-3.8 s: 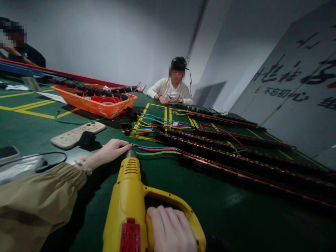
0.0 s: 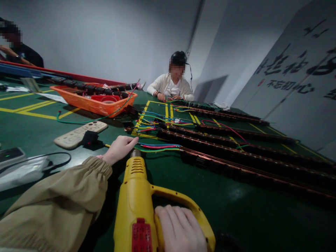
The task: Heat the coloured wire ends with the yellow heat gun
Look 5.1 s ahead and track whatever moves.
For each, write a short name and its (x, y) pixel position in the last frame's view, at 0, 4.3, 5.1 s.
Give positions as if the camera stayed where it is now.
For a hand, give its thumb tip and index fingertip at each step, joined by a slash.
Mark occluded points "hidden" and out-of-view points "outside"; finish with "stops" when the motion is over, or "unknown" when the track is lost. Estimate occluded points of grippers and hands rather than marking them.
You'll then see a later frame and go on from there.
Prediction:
yellow heat gun: (138, 205) (152, 201) (140, 202)
right hand: (164, 221)/(159, 208) (175, 229)/(162, 196) (148, 250)/(150, 197)

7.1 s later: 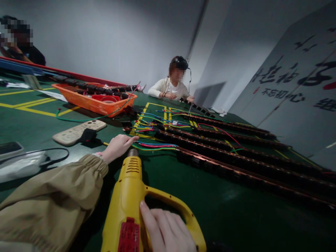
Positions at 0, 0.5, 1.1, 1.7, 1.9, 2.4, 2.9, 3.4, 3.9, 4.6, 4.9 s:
yellow heat gun: (129, 205) (137, 206) (180, 198) (172, 200) (164, 201) (165, 202) (165, 202) (165, 201) (165, 201) (138, 198) (143, 197)
left hand: (138, 137)/(127, 148) (137, 137)/(129, 147) (134, 141)/(135, 144) (137, 145)/(138, 142) (137, 147)/(137, 145) (136, 148)/(135, 147) (137, 145)/(135, 146) (139, 148)/(139, 147) (140, 143)/(139, 143) (145, 139)/(142, 140) (144, 140)/(142, 140)
right hand: (156, 235)/(144, 201) (166, 236)/(150, 203) (181, 251)/(192, 191) (197, 242)/(187, 199) (187, 249)/(180, 199) (198, 235)/(181, 200) outside/(181, 200) outside/(182, 200) (193, 240)/(182, 197) (165, 228)/(151, 194) (162, 240)/(157, 193)

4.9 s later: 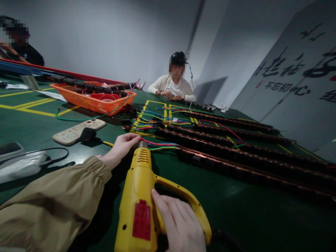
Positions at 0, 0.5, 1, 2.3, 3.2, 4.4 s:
yellow heat gun: (141, 194) (172, 192) (173, 192) (143, 192) (176, 194) (135, 191)
right hand: (159, 236)/(154, 190) outside/(184, 188) outside/(187, 189) outside/(155, 185) (172, 250)/(193, 195) outside/(155, 194)

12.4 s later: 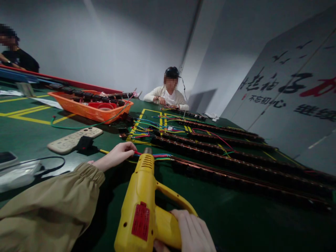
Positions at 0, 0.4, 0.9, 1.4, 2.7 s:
yellow heat gun: hidden (140, 198) (135, 201) (129, 197) hidden
bunch of coloured wire ends: (157, 156) (157, 156) (155, 155) (153, 155) (148, 154)

